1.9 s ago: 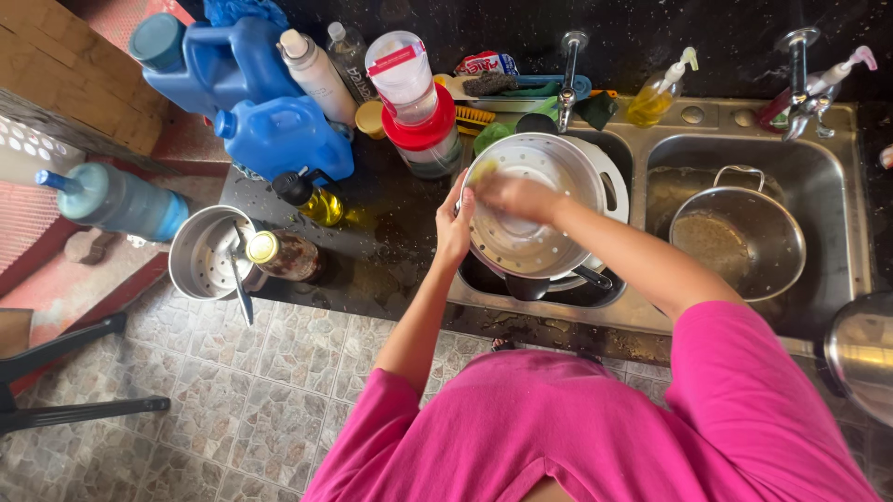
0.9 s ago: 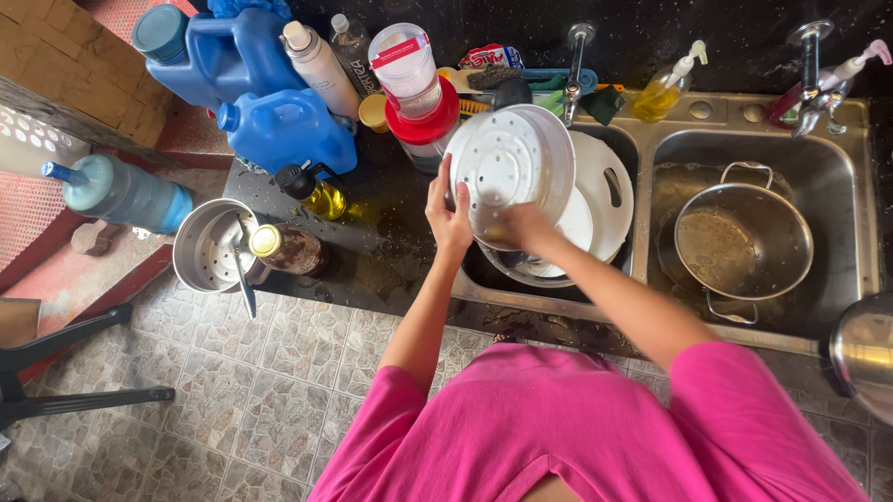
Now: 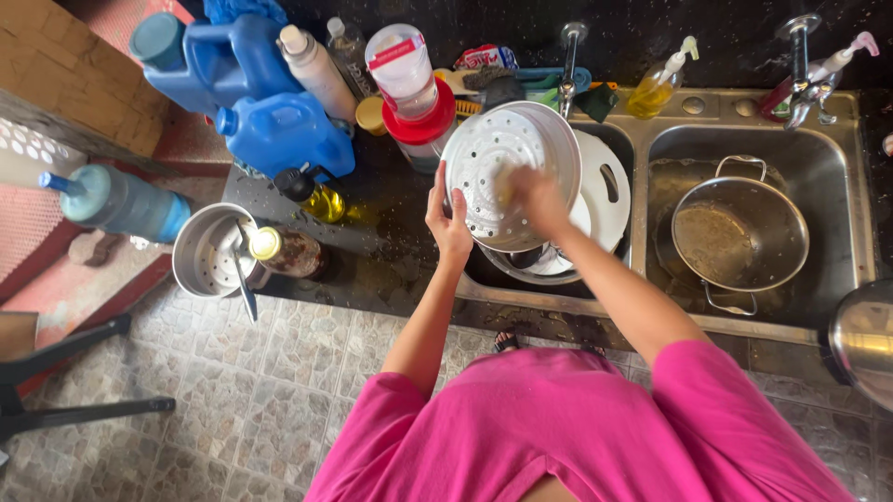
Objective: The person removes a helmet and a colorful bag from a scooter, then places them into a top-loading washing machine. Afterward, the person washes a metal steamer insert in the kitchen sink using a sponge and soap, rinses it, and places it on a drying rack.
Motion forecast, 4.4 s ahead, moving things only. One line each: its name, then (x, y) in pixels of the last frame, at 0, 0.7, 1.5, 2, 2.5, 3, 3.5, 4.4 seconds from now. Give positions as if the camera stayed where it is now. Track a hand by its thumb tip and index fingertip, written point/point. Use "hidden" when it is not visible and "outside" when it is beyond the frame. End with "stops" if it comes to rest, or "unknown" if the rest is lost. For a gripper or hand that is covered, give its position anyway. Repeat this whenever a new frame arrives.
perforated metal steamer insert: (511, 176) (522, 179) (534, 180) (553, 184) (524, 183) (524, 181) (522, 195) (510, 173)
yellow sponge: (505, 183) (507, 206) (510, 229) (505, 145) (530, 133) (560, 119) (454, 168) (581, 115)
left hand: (458, 188)/(440, 163) (464, 184)/(451, 159) (476, 174)/(467, 154) (485, 195)/(470, 174) (458, 186)/(449, 162) (461, 209)/(449, 164) (468, 216)/(458, 181) (462, 201)/(437, 162)
right hand: (515, 191)/(507, 182) (477, 213)/(469, 193) (523, 228)/(506, 221) (494, 156)/(502, 141) (468, 209)/(461, 199) (558, 141)/(559, 125) (468, 202)/(453, 194) (574, 122)/(582, 112)

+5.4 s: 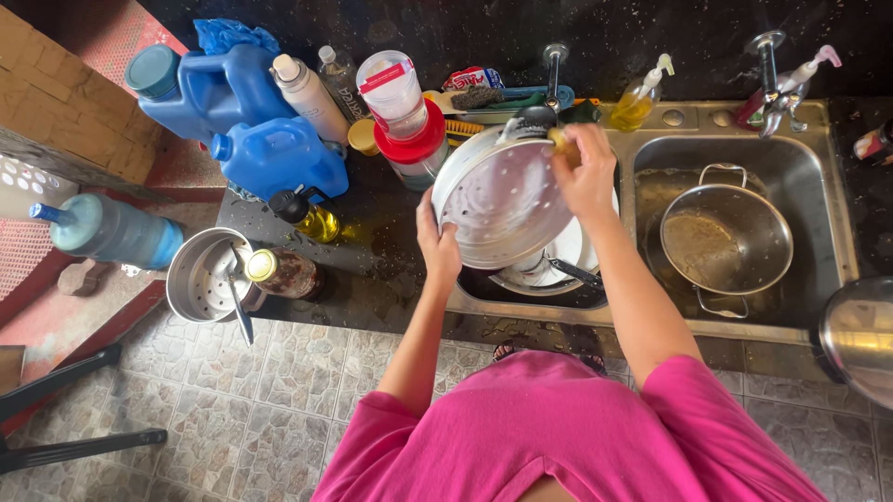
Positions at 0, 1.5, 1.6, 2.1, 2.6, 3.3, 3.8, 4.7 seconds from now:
perforated metal steamer insert: (505, 194) (505, 213) (496, 202) (517, 224) (542, 230) (520, 228) (524, 221) (521, 214)
yellow sponge: (561, 142) (562, 255) (559, 247) (512, 167) (561, 147) (541, 172) (544, 164) (550, 149)
left hand: (451, 225)/(435, 189) (436, 214)/(449, 201) (445, 208)/(461, 200) (499, 226)/(503, 241) (498, 245)/(505, 251) (484, 222)/(486, 248) (462, 222)/(483, 217) (454, 208)/(469, 210)
right hand: (555, 154)/(563, 137) (563, 272)/(564, 256) (559, 267)/(561, 251) (525, 182)/(521, 177) (561, 157)/(563, 158) (548, 189)/(539, 178) (508, 245)/(495, 224) (536, 175)/(552, 140)

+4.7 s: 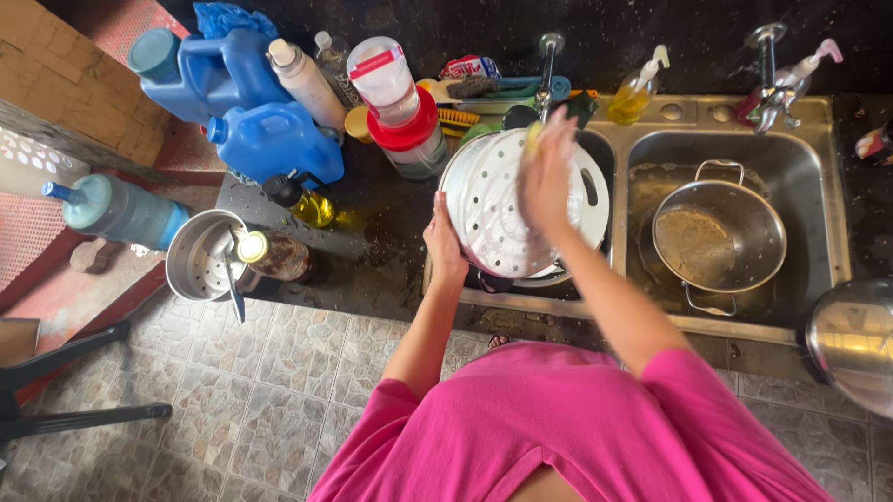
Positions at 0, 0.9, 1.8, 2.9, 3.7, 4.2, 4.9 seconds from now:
perforated metal steamer insert: (508, 204) (524, 197) (501, 178) (532, 179) (525, 205) (539, 211) (533, 225)
yellow sponge: (534, 138) (468, 176) hidden (507, 147) (572, 154) (518, 210) (568, 159)
left hand: (440, 195)/(457, 198) (445, 194)/(462, 188) (417, 184)/(443, 174) (448, 181)/(466, 174) (499, 221)/(504, 217) (497, 197)/(505, 201) (481, 225)/(488, 229)
right hand: (520, 164)/(537, 129) (486, 191)/(481, 173) (514, 180)/(505, 169) (518, 174)/(516, 156) (543, 152)/(567, 139) (523, 207)/(529, 182) (572, 172)/(570, 153)

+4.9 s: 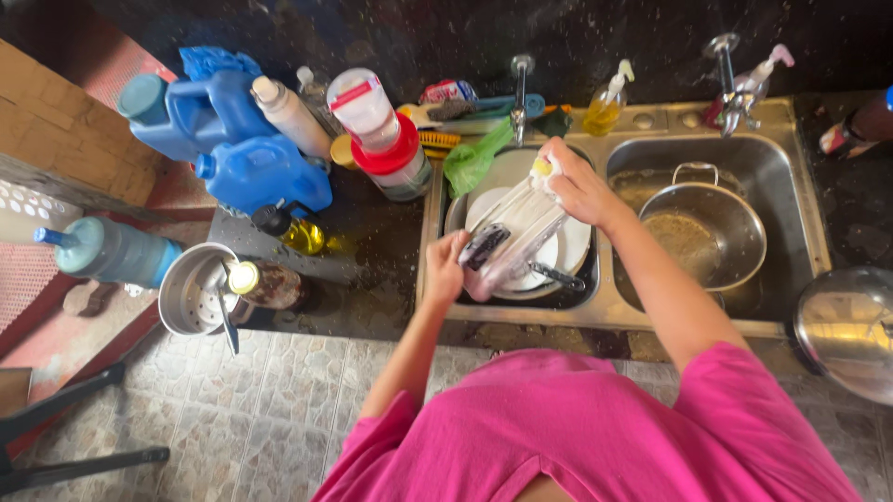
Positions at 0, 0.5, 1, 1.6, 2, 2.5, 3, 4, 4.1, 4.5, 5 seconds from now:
perforated metal steamer insert: (516, 233) (514, 211) (513, 210) (499, 212) (498, 170) (491, 233) (365, 180) (655, 212) (666, 210) (681, 209) (691, 196)
yellow sponge: (543, 167) (549, 149) (578, 158) (563, 151) (560, 147) (556, 142) (489, 205) (404, 284) stops
left hand: (466, 237)/(473, 241) (476, 216)/(476, 239) (448, 211)/(461, 219) (438, 213)/(455, 215) (429, 209)/(445, 225) (412, 219)/(431, 227) (282, 201)/(302, 188) (608, 200)/(585, 203) (609, 191)/(601, 200) (615, 188)/(629, 191) (626, 174)/(646, 175)
right hand: (548, 180)/(545, 161) (544, 167)/(532, 152) (574, 162)/(571, 140) (562, 160)/(561, 156) (544, 201)/(519, 195) (540, 135)/(547, 149) (431, 256)/(450, 235) (708, 222)/(703, 216) (721, 218)/(721, 207) (729, 133)/(751, 109) (739, 122)/(739, 107)

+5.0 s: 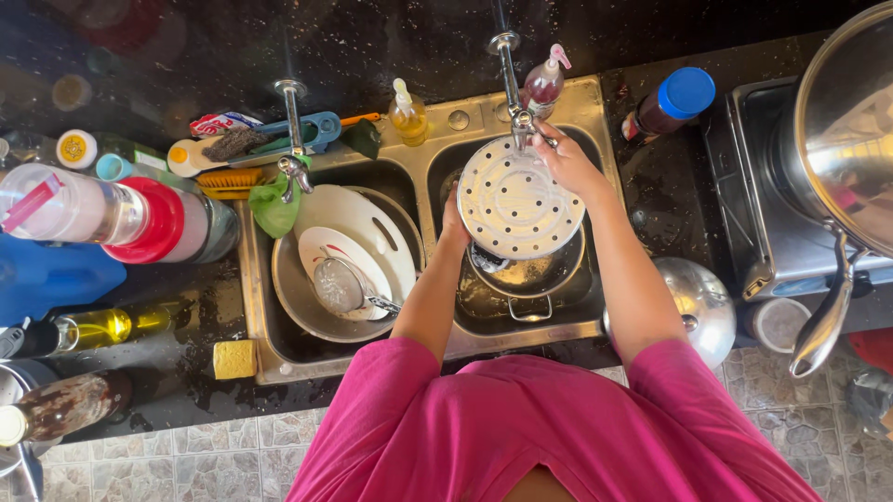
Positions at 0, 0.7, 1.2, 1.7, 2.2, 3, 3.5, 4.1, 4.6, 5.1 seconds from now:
perforated metal steamer insert: (520, 198) (515, 196) (507, 191) (507, 194) (511, 205) (509, 201) (516, 206) (501, 222) (509, 198) (552, 192)
left hand: (455, 183)/(477, 178) (447, 182)/(470, 178) (440, 177)/(461, 173) (440, 181)/(462, 176) (447, 185)/(471, 186) (443, 185)/(465, 182) (456, 179)/(473, 184) (431, 211)/(451, 206) (471, 188)/(449, 172) (495, 174)/(487, 159)
right hand: (529, 143)/(533, 119) (474, 173)/(496, 144) (492, 192)/(494, 158) (533, 167)/(557, 135) (535, 151)/(538, 135) (487, 219)/(477, 200) (501, 162)/(494, 159) (519, 155)/(520, 152) (576, 148)/(558, 156) (644, 176)/(629, 171)

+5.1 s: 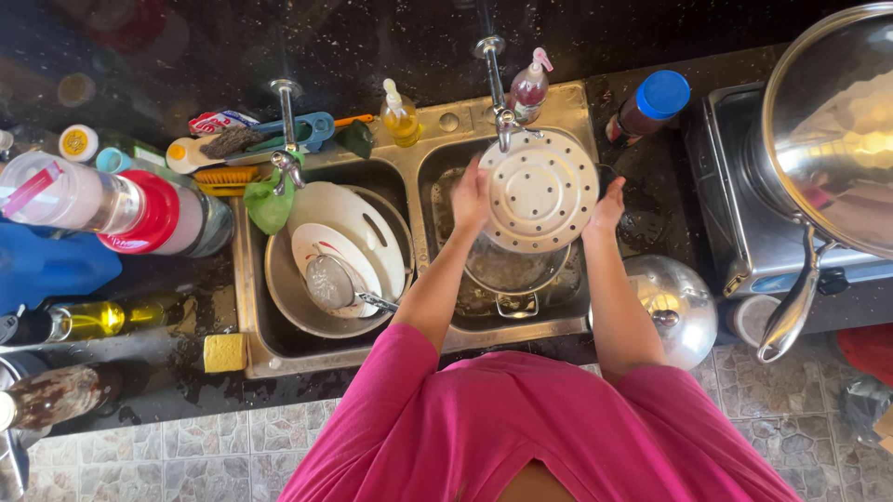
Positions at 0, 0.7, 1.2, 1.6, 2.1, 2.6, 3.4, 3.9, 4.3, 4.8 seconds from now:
perforated metal steamer insert: (537, 190) (547, 182) (465, 168) (511, 184) (568, 213) (523, 197) (496, 205) (508, 193) (489, 196) (504, 188)
left hand: (482, 172)/(474, 158) (471, 159)/(474, 152) (392, 162)/(390, 154) (445, 183)/(441, 172) (512, 177)/(524, 183) (459, 187)/(470, 182) (450, 214)/(426, 190) (457, 200)/(434, 179) (436, 201)/(407, 188) (454, 197)/(424, 179)
right hand: (626, 174)/(613, 170) (622, 176)/(614, 180) (522, 154)/(516, 154) (569, 157)/(577, 162) (611, 232)/(656, 213) (579, 238)/(585, 217) (545, 206)/(549, 203) (560, 210)/(586, 191) (548, 188)/(557, 178) (553, 191)/(567, 180)

